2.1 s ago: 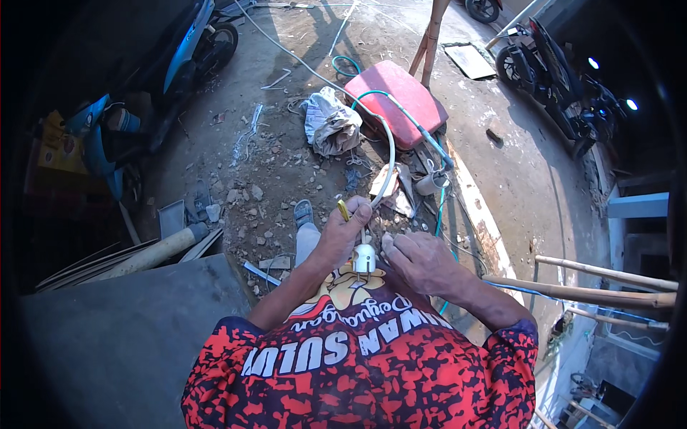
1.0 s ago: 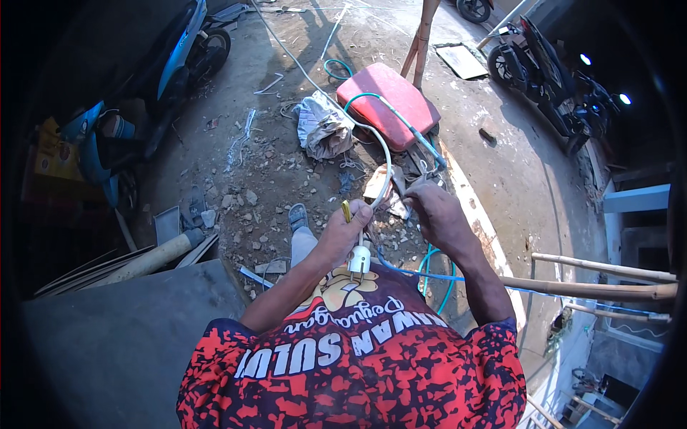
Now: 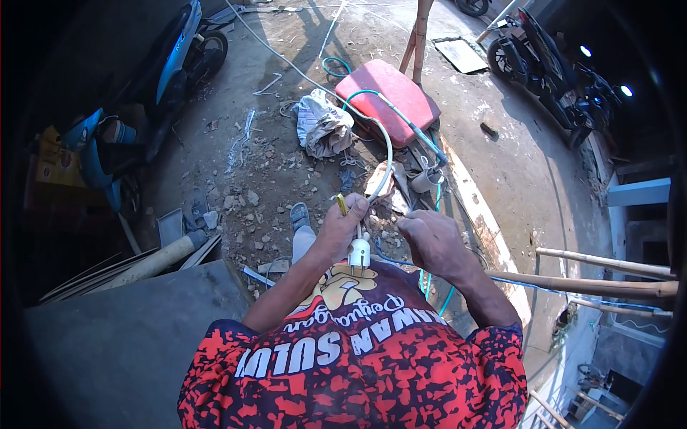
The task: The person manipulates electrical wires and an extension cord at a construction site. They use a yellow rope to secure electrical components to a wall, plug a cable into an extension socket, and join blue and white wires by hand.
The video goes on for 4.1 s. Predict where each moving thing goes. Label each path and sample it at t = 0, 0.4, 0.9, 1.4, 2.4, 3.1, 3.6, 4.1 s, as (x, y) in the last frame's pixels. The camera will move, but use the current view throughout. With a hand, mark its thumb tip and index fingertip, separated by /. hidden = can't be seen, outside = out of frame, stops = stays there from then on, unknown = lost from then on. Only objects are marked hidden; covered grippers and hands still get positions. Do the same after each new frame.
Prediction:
white power cord with plug: (360, 252) (363, 262) (366, 265) (358, 267) (347, 276) (342, 278) (344, 281) (333, 278)
blue extension cable with white socket: (399, 263) (421, 275) (425, 279) (417, 279) (406, 289) stops
round white lamp with yellow cord: (342, 205) (349, 208) (357, 210) (342, 216) (342, 229) (330, 226) (336, 243) (327, 231)
left hand: (362, 199)/(365, 211) (372, 201)/(379, 215) (381, 207)/(387, 217) (368, 214)/(376, 223) (370, 236)/(369, 252) (359, 233)/(372, 242) (365, 252)/(359, 263) (354, 239)/(360, 254)
right hand: (406, 236)/(405, 226) (409, 217)/(408, 208) (431, 189)/(430, 191) (426, 209)/(429, 197) (405, 205)/(405, 200) (410, 237)/(412, 222) (398, 221)/(404, 238) (408, 247)/(404, 246)

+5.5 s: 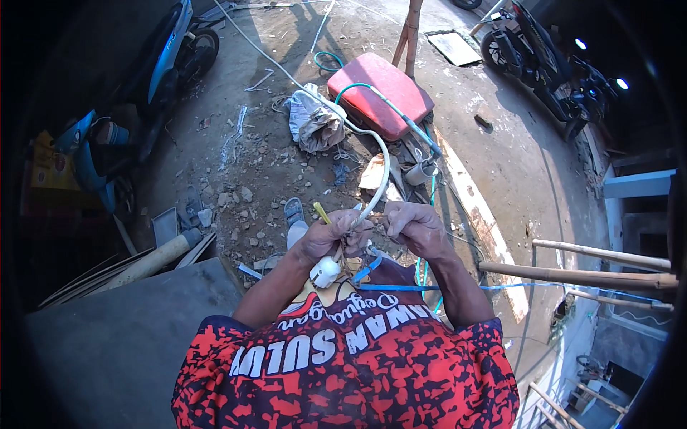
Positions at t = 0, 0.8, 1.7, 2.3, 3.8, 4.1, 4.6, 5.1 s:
white power cord with plug: (325, 271) (346, 266) (364, 249) (333, 228) (356, 122) (324, 122) (270, 75) hidden
blue extension cable with white socket: (397, 287) (405, 275) (420, 209) (477, 218) (471, 299) (474, 302) (481, 317) (508, 347)
round white lamp with yellow cord: (322, 213) (352, 216) (369, 202) (355, 212) (361, 151) (332, 135) (301, 132) (427, 182)
left hand: (341, 219)/(366, 233) (379, 217)/(383, 233) (388, 202)/(389, 207) (339, 184)/(341, 190) (364, 133)/(363, 138) (316, 101)/(317, 103) (309, 88)/(309, 95) (439, 144)/(436, 152)
right hand: (391, 226)/(384, 228) (383, 195)/(368, 188) (424, 211)/(428, 209) (520, 202)/(518, 201) (477, 298)/(473, 302) (487, 300)/(484, 305) (501, 325)/(496, 327) (519, 354)/(515, 354)

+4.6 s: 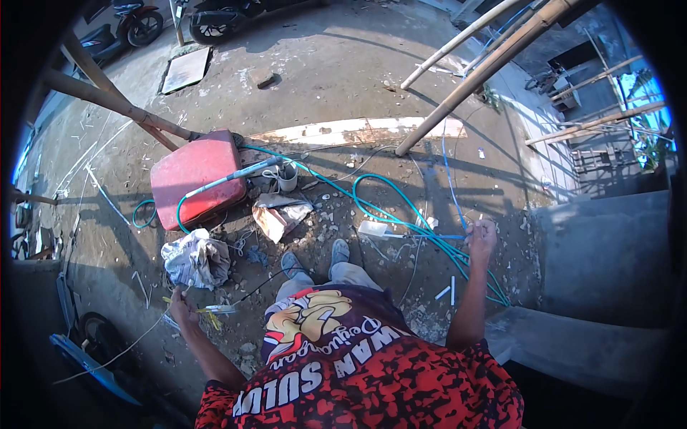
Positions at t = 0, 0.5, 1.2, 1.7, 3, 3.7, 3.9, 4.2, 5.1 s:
blue extension cable with white socket: (459, 234) (499, 222) (543, 178) (532, 150) (503, 154) (482, 156) (487, 158) (492, 161) (492, 166)
round white lamp with yellow cord: (217, 311) (315, 238) (474, 155) (466, 140) (440, 241) (415, 285) (400, 280) (381, 279) (425, 255)
black cable: (258, 287) (258, 287) (258, 287) (258, 287) (258, 287) (258, 287) (258, 287) (258, 287) (396, 252)
left hand: (174, 288)/(181, 290) (282, 212)/(288, 216) (478, 147)/(472, 153) (468, 125)/(469, 131) (436, 264)/(434, 258) (413, 291)/(413, 294) (403, 291)/(402, 293) (377, 301)/(374, 305) (414, 258)/(414, 258)
right hand: (478, 221)/(476, 224) (511, 215)/(509, 216) (557, 185)/(556, 185) (547, 153)/(546, 154) (501, 140)/(501, 141) (478, 152)/(479, 150) (483, 154)/(485, 151) (492, 153)/(494, 149) (494, 152)/(496, 152)

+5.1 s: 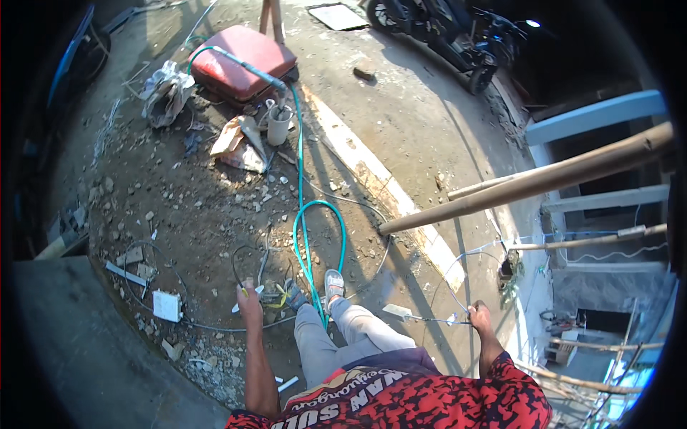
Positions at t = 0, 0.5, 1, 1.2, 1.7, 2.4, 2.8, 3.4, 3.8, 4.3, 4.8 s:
blue extension cable with white socket: (451, 321) (522, 312) (590, 318) (603, 309) (620, 246) (599, 205) (597, 179) (606, 217) (616, 213) stops
round white lamp with yellow cord: (263, 297) (412, 307) (560, 299) (588, 284) (603, 235) (590, 206) (594, 190) (588, 165) (591, 173) (589, 191) (590, 174)
black cable: (242, 252) (398, 258) (549, 255) (585, 239) (593, 231) (579, 196) (583, 177) (581, 157) (583, 171) (583, 182) (583, 172)
left hand: (247, 281)/(251, 284) (426, 286)/(417, 272) (576, 283)/(561, 265) (604, 271)/(594, 247) (608, 236)/(607, 227) (599, 186)/(598, 184) (603, 168)/(600, 166) (594, 154)/(590, 154) (597, 163)/(594, 162) (596, 170)/(593, 171) (593, 166)/(591, 167)
right hand: (468, 309)/(470, 311) (539, 306)/(537, 306) (609, 326)/(608, 324) (619, 311)/(618, 309) (626, 245)/(625, 244) (615, 191)/(615, 191) (613, 196)/(615, 195) (618, 229)/(621, 233) (633, 236)/(634, 240) (637, 238)/(637, 242) (636, 242)/(634, 245)

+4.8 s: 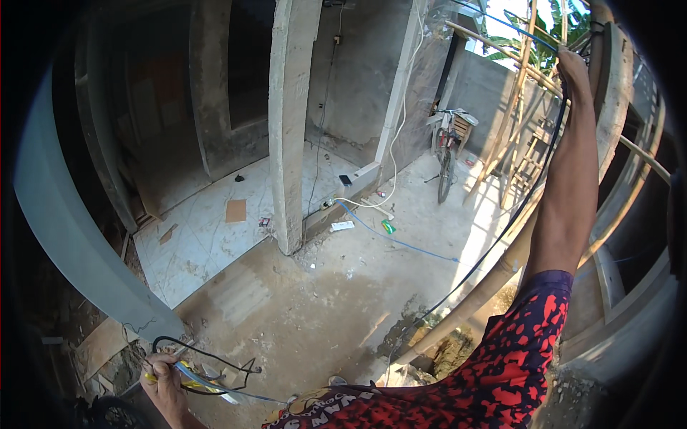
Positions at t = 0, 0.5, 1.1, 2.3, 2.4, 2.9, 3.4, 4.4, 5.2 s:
blue extension cable with white socket: (531, 193) (516, 210) (515, 210) (512, 202) (514, 204) (526, 226) (520, 226) (521, 227) (504, 206)
round white lamp with yellow cord: (215, 389) (205, 393) (221, 388) (232, 391) (232, 391) (207, 394) (226, 396) (238, 400) (253, 397)
black cable: (204, 354) (181, 354) (194, 347) (200, 350) (199, 350) (192, 357) (199, 356) (211, 361) (218, 358)
left hand: (155, 361)/(169, 362) (143, 343)/(155, 347) (147, 340)/(160, 345) (156, 348)/(169, 353) (156, 349)/(169, 354) (153, 349)/(166, 355) (155, 350)/(167, 356) (162, 353)/(175, 358) (167, 356)/(180, 361)
right hand: (555, 41)/(556, 57) (555, 62)/(556, 54) (568, 80)/(581, 84) (570, 75)/(569, 85) (577, 82)/(570, 87) (566, 89)/(572, 81) (555, 76)/(567, 77) (556, 81)/(570, 90) (553, 77)/(545, 73)

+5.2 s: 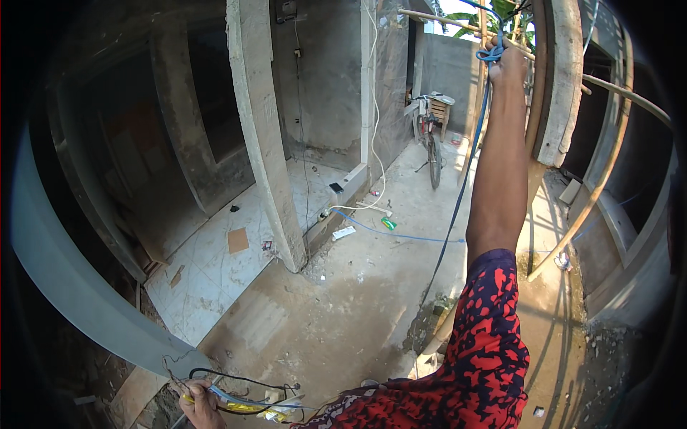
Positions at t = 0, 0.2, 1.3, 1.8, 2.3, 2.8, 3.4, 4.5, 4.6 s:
blue extension cable with white socket: (467, 177) (465, 173) (479, 170) (473, 170) (464, 165) (491, 166) (487, 164) (496, 112) (495, 109)
round white lamp with yellow cord: (277, 410) (277, 410) (282, 412) (286, 410) (290, 407) (293, 405) (297, 405) (412, 202) (414, 194)
black cable: (238, 379) (241, 377) (246, 377) (248, 376) (253, 373) (259, 370) (263, 370) (413, 160) (413, 155)
left hand: (190, 384)/(204, 387) (196, 380)/(209, 384) (201, 379)/(213, 383) (204, 376)/(216, 380) unknown
right hand: (503, 38)/(494, 35) (501, 37)/(493, 34) (496, 26)/(492, 26) (497, 35)/(493, 28) (502, 32)/(494, 27) (498, 32)/(497, 33) (497, 36)/(502, 35) (502, 50)/(510, 40) (502, 50)/(511, 40)

